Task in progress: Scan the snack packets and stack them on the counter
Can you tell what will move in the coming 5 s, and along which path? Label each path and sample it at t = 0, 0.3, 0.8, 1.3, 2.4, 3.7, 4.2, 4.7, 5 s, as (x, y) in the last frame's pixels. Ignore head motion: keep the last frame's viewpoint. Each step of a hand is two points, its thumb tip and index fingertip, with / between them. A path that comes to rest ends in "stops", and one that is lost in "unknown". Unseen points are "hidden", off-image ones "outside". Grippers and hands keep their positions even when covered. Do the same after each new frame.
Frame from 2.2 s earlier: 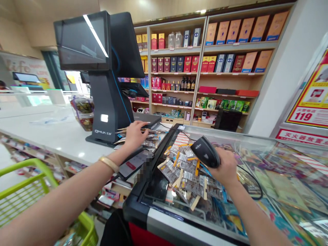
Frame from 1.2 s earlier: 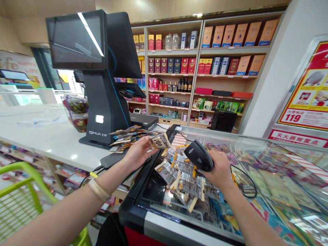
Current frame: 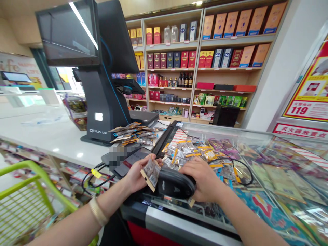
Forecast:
black handheld barcode scanner: (175, 184) (179, 177) (211, 149) (202, 150) (198, 150) (199, 151) (198, 151) (197, 151) (192, 157)
clear snack packet with pale edges: hidden hidden hidden (119, 129) (170, 136) (165, 170) stops
orange snack packet: hidden hidden hidden hidden hidden (137, 130) (136, 113) (160, 137) (161, 146)
left hand: (153, 159)/(152, 158) (153, 157)/(152, 156) (182, 145)/(183, 142) (121, 128)/(122, 125) (162, 140)/(164, 137) (136, 132)/(138, 132) (139, 119)/(133, 107) (152, 141)/(153, 135) (150, 142)/(157, 145)
right hand: (188, 188)/(179, 179) (189, 182)/(182, 173) (210, 154)/(212, 151) (204, 157)/(205, 152) (203, 158)/(201, 150) (203, 158)/(201, 152) (202, 158)/(201, 152) (202, 159)/(200, 152) (200, 163)/(195, 156)

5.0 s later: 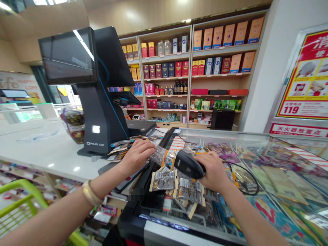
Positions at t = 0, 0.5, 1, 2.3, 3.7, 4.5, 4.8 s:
black handheld barcode scanner: (190, 165) (194, 158) (197, 157) (194, 159) (189, 164) (194, 160) (193, 161)
orange snack packet: (158, 155) (166, 156) hidden hidden hidden hidden hidden
blue-edged snack packet: hidden hidden hidden (125, 137) (168, 151) hidden hidden
left hand: (147, 152)/(155, 155) (155, 155)/(162, 154) (174, 177)/(183, 165) (120, 140)/(120, 136) (163, 159)/(166, 147) (123, 151)/(124, 145) (112, 146)/(118, 144)
right hand: (198, 171)/(192, 163) (199, 166)/(197, 159) (201, 163)/(200, 158) (200, 166)/(197, 158) (196, 170)/(192, 161) (200, 166)/(197, 159) (200, 167)/(196, 159)

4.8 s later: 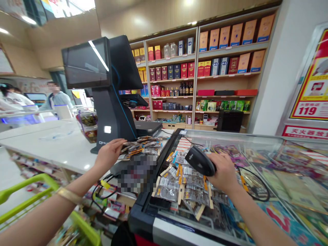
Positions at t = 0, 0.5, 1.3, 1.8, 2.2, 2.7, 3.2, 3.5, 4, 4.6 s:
black handheld barcode scanner: (200, 161) (199, 163) (196, 163) (208, 153) (210, 155) (207, 159) (206, 159) (205, 158) (204, 158) (195, 168)
beige-edged clear snack packet: (129, 144) (147, 150) (167, 155) (182, 156) hidden hidden hidden hidden hidden hidden
blue-edged snack packet: hidden hidden hidden hidden hidden hidden (132, 149) (132, 144) (129, 144) (159, 152)
left hand: (123, 145)/(127, 143) (144, 162)/(145, 154) (158, 164)/(161, 160) (177, 161)/(177, 156) (185, 167)/(187, 149) (133, 149)/(130, 142) (132, 150)/(134, 150) (128, 143)/(130, 144) (135, 139)/(139, 138) (166, 147)/(171, 148)
right hand: (207, 168)/(203, 160) (205, 169)/(201, 162) (203, 170)/(200, 162) (210, 161)/(210, 156) (212, 162)/(212, 156) (210, 165)/(209, 158) (210, 165)/(209, 159) (210, 165)/(208, 159) (208, 165)/(206, 158) (203, 173)/(199, 165)

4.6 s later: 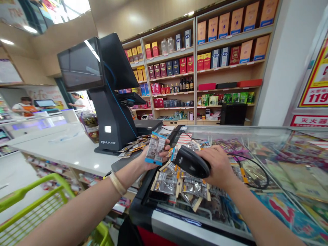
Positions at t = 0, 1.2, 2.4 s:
black handheld barcode scanner: (192, 162) (207, 148) (201, 152)
blue-edged snack packet: (156, 148) (188, 152) hidden
left hand: (163, 143)/(167, 144) (186, 156)/(189, 149) (141, 148)/(138, 149)
right hand: (200, 167)/(195, 159) (209, 155)/(210, 150) (205, 159)/(204, 153)

